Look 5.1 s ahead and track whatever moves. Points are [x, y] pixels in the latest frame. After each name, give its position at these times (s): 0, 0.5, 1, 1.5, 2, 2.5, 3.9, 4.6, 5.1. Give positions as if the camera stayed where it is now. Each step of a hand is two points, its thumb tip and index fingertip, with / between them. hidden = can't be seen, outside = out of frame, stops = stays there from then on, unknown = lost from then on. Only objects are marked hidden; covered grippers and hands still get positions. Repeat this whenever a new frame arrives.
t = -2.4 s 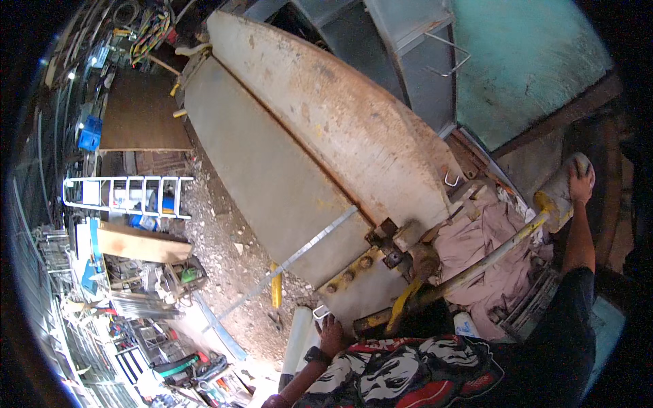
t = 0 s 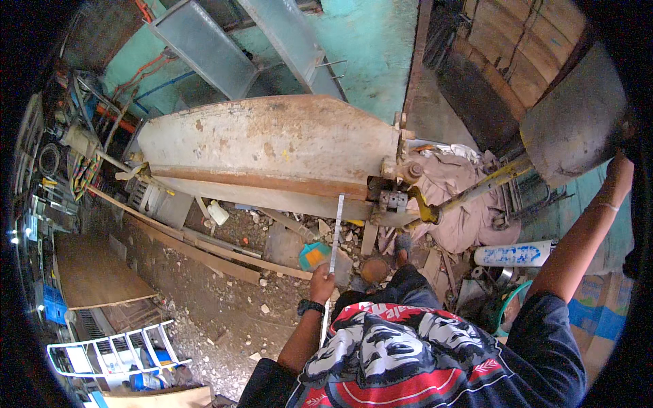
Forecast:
long thin metal strip: [332, 265] [336, 263] [338, 257] [337, 237] [343, 245] [345, 259] [298, 242] [267, 210] [260, 209]
yellow clamp lever handle: [421, 204] [421, 204] [425, 201] [423, 161] [424, 131] [424, 152] [417, 111] [388, 181] [388, 181]
bending brake arm with cylindrical counterweight: hidden [582, 127] [570, 135] stops
left hand: [334, 274]/[330, 264] [334, 272]/[327, 261] [331, 261]/[324, 251] [341, 253]/[332, 245] [339, 252]/[340, 256] [339, 258]/[340, 262] [296, 270]/[298, 272] [273, 236]/[281, 236] [258, 224]/[241, 209]

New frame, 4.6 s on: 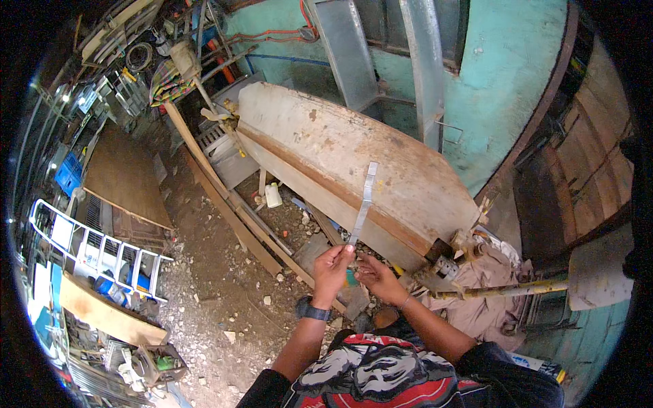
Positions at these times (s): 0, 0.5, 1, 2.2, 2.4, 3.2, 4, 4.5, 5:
long thin metal strip: [359, 222] [356, 219] [308, 222] [357, 298] [342, 305] [357, 311] [343, 350] [336, 363] [345, 352]
yellow clamp lever handle: [464, 248] [464, 248] [464, 248] [464, 248] [464, 248] [464, 248] [488, 211] [488, 221] [490, 216]
left hand: [352, 247]/[355, 250] [359, 232]/[344, 210] [270, 206]/[263, 187] [221, 335]/[223, 336] [233, 371]/[237, 371] [258, 386]/[254, 391] outside outside [275, 405]/[274, 406]
right hand: [361, 273]/[361, 255] [367, 267]/[367, 268] [361, 266]/[362, 270] [299, 326]/[306, 321] [296, 346]/[299, 340] [378, 292]/[376, 287] [494, 203]/[497, 205] [493, 212]/[494, 216] [494, 207]/[495, 211]

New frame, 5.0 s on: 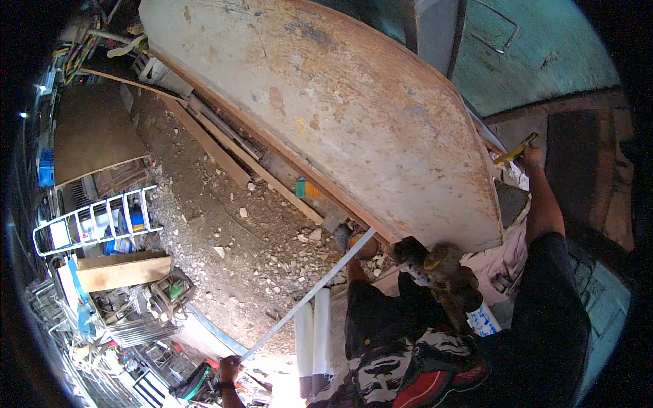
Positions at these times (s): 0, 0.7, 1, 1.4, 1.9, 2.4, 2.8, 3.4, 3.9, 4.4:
long thin metal strip: [308, 296] [362, 236] [365, 234] [362, 238] [361, 225] stops
yellow clamp lever handle: [513, 153] [518, 148] [536, 140] [506, 144] [525, 145] [522, 140] [519, 138] [530, 136] [523, 141] [523, 144]
left hand: [242, 361]/[242, 361] [306, 277]/[311, 277] [317, 271]/[319, 271] [328, 266]/[326, 263] [347, 240]/[346, 236] [350, 240]/[351, 233] [352, 234]/[356, 229] stops
right hand: [521, 139]/[521, 144] [521, 143]/[520, 147] [524, 153]/[529, 142] [525, 145]/[527, 143] [518, 151]/[524, 150] [518, 138]/[520, 146] [518, 139]/[519, 144] [521, 144]/[529, 143] [515, 149]/[522, 145] [522, 150]/[527, 149]

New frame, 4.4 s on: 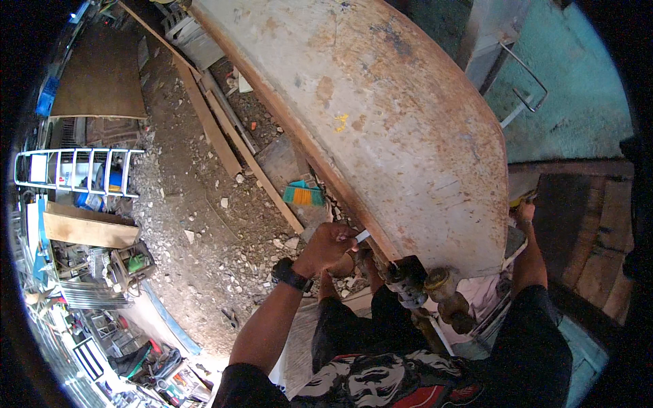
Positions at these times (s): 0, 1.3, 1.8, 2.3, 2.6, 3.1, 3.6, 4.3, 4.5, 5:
long thin metal strip: [363, 236] [363, 235] [361, 235] [361, 236] [363, 234] [362, 235] [366, 230] [363, 238] [357, 237] [488, 140]
yellow clamp lever handle: [520, 200] [526, 199] [509, 205] [521, 203] [523, 202] [512, 204] [520, 211] [510, 209] [510, 207] [546, 202]
right hand: [518, 205]/[523, 205] [521, 203]/[523, 205] [521, 199]/[518, 203] [528, 196]/[524, 195] [527, 197]/[524, 198] [521, 195]/[526, 194] [535, 202]/[541, 201] [523, 199]/[532, 197] [529, 193]/[540, 194] [527, 106]/[523, 108]

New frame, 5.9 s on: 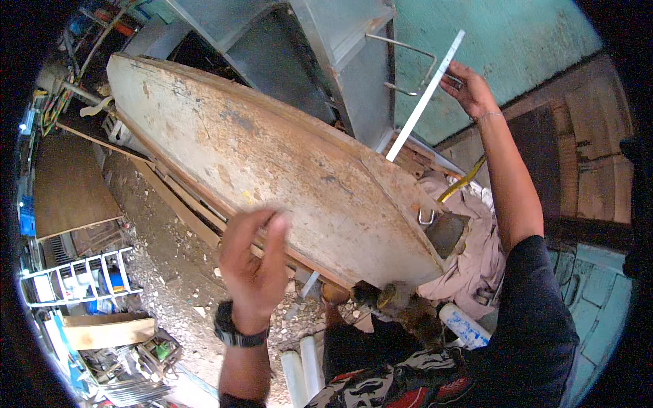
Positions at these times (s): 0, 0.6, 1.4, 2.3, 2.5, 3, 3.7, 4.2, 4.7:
long thin metal strip: [400, 141] [400, 143] [389, 146] [387, 148] [407, 148] [318, 274] stops
yellow clamp lever handle: [464, 181] [464, 181] [456, 181] [454, 178] [479, 164] [475, 169] [477, 164] [480, 161] [489, 163]
left hand: [279, 221]/[277, 213] [431, 128]/[412, 122] [402, 125]/[396, 123] [422, 133]/[410, 123] [462, 221]/[472, 205] [315, 279]/[318, 281] stops
right hand: [454, 66]/[447, 64] [466, 60]/[456, 51] [460, 169]/[466, 169] [462, 165]/[462, 173] [466, 169]/[464, 176] [477, 164]/[470, 168] [472, 162]/[468, 173] [472, 161]/[473, 172] [483, 164]/[480, 175]

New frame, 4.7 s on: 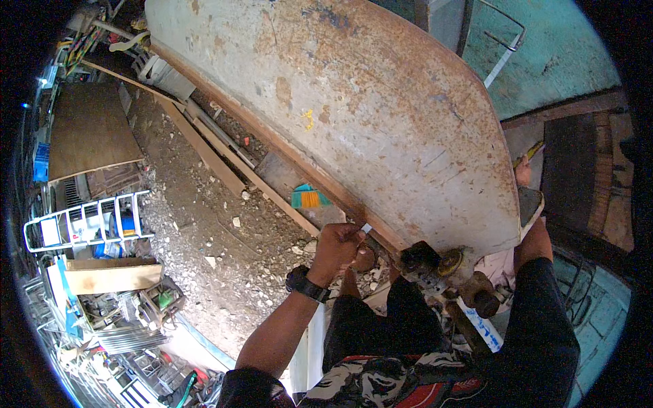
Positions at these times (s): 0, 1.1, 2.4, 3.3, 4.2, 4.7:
yellow clamp lever handle: [531, 152] [521, 163] [506, 284] [503, 297] [523, 210] [519, 163]
left hand: [363, 234]/[366, 239] [359, 236]/[362, 239] [334, 222]/[336, 226] [365, 218]/[363, 230] [362, 223]/[362, 231] [361, 232]/[360, 240]
right hand: [524, 153]/[518, 164] [530, 154]/[517, 158] [538, 279]/[528, 255] [533, 288]/[519, 280] [578, 200]/[556, 186] [543, 145]/[537, 146]

